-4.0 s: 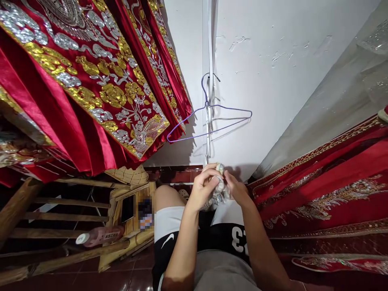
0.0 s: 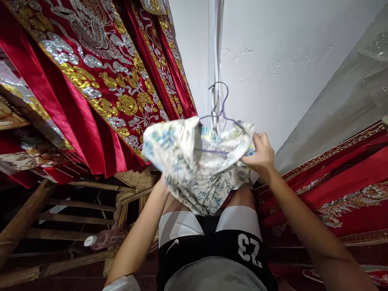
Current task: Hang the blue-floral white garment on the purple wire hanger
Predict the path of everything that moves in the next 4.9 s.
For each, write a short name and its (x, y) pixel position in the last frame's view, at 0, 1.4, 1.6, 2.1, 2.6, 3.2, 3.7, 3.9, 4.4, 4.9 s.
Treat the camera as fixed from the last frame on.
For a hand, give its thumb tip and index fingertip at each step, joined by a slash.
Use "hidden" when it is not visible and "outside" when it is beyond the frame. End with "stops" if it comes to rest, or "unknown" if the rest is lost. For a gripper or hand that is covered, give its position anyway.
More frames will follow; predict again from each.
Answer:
white garment with blue floral print: (197, 166) (205, 163) (206, 163) (211, 161) (209, 160) (208, 160) (209, 160) stops
left hand: (178, 149)/(189, 152) (204, 186)/(199, 182) (193, 187)/(181, 184) (214, 194)/(215, 190) (216, 193)/(217, 193) stops
right hand: (238, 152)/(245, 132) (223, 186)/(225, 199) (222, 187)/(224, 200) (217, 194)/(214, 201) (214, 194)/(214, 200) (217, 192)/(218, 195) (214, 192)/(219, 195) (215, 191)/(218, 195) (219, 191)/(221, 198) (226, 153)/(225, 158)

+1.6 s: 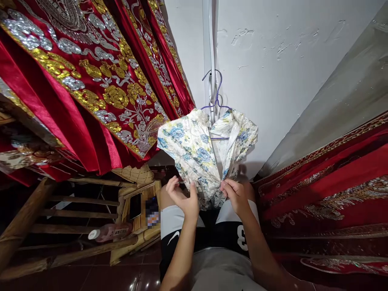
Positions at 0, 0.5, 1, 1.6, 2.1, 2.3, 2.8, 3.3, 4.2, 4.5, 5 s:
white garment with blue floral print: (205, 158) (210, 155) (208, 154) (207, 154) (208, 154) (208, 154) (208, 154) (210, 152) (218, 155) (212, 151) (216, 158)
left hand: (192, 182)/(179, 179) (213, 188)/(215, 184) (215, 187)/(216, 187) (215, 186)/(216, 187) (215, 186)/(215, 188) (214, 186)/(216, 187) (216, 187)/(217, 188) (215, 185)/(216, 187) (223, 124)/(220, 125) (171, 116)/(174, 116) (178, 161)/(180, 159)
right hand: (222, 181)/(223, 194) (216, 188)/(214, 195) (213, 189)/(213, 194) (216, 186)/(217, 189) (213, 186)/(219, 189) (214, 185)/(218, 189) (218, 185)/(220, 192) (225, 146)/(224, 151) (221, 130)/(224, 137) (219, 148)/(225, 156) (228, 170)/(231, 179)

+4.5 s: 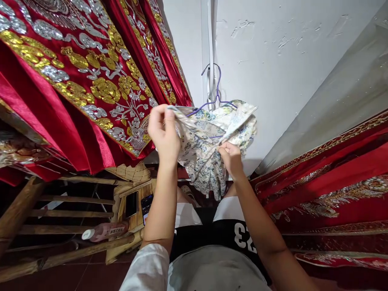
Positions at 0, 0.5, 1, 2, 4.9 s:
white garment with blue floral print: (209, 150) (213, 156) (222, 177) (206, 161) (190, 141)
left hand: (166, 112)/(169, 112) (175, 160)/(177, 158) (224, 170)/(226, 170) (180, 161)/(174, 168) unknown
right hand: (216, 147)/(223, 154) (225, 168)/(228, 177) (229, 162)/(213, 170) (228, 133)/(228, 134) (216, 195)/(205, 186)

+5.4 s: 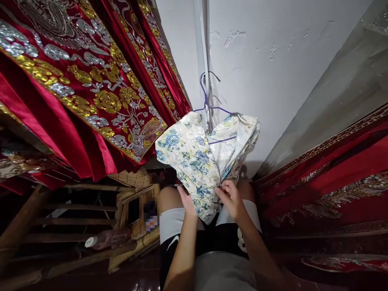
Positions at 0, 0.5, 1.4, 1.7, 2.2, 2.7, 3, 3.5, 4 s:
white garment with blue floral print: (205, 160) (204, 160) (207, 153) (209, 152) (212, 156) (205, 149) (214, 162) (229, 183) (226, 204)
right hand: (215, 188)/(222, 189) (215, 187)/(219, 195) (211, 155)/(209, 163) (209, 124)/(206, 132) (211, 132)/(211, 142) (216, 169)/(218, 177) (227, 184)/(231, 194) unknown

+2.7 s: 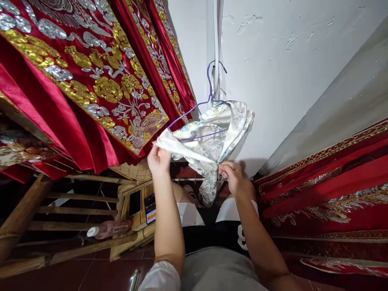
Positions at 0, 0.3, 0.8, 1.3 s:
white garment with blue floral print: (209, 145) (218, 159) (234, 182) (230, 203)
left hand: (155, 143)/(160, 136) (180, 166)/(179, 164) (234, 190)/(235, 197) (221, 183)/(232, 175)
right hand: (220, 166)/(221, 175) (230, 182)/(234, 192) unknown

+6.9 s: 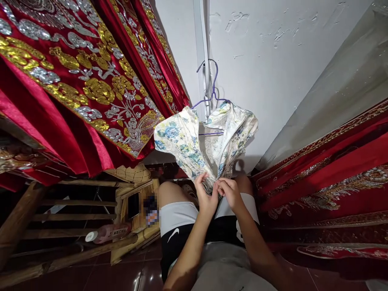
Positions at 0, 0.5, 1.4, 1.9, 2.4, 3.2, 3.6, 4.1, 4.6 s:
white garment with blue floral print: (203, 147) (207, 147) (212, 148) (213, 141) (219, 151) (214, 194) (218, 188) (212, 169) (211, 168)
left hand: (210, 184)/(201, 176) (213, 183)/(213, 182) (213, 130)/(214, 124) (159, 117)/(165, 121) unknown
right hand: (216, 181)/(218, 191) (221, 143)/(220, 150) (220, 127)/(217, 139) (218, 152)/(217, 160) (218, 176)/(221, 186) (217, 182)/(203, 182) (228, 177)/(230, 173) (223, 133)/(219, 122) (237, 135)/(241, 139)

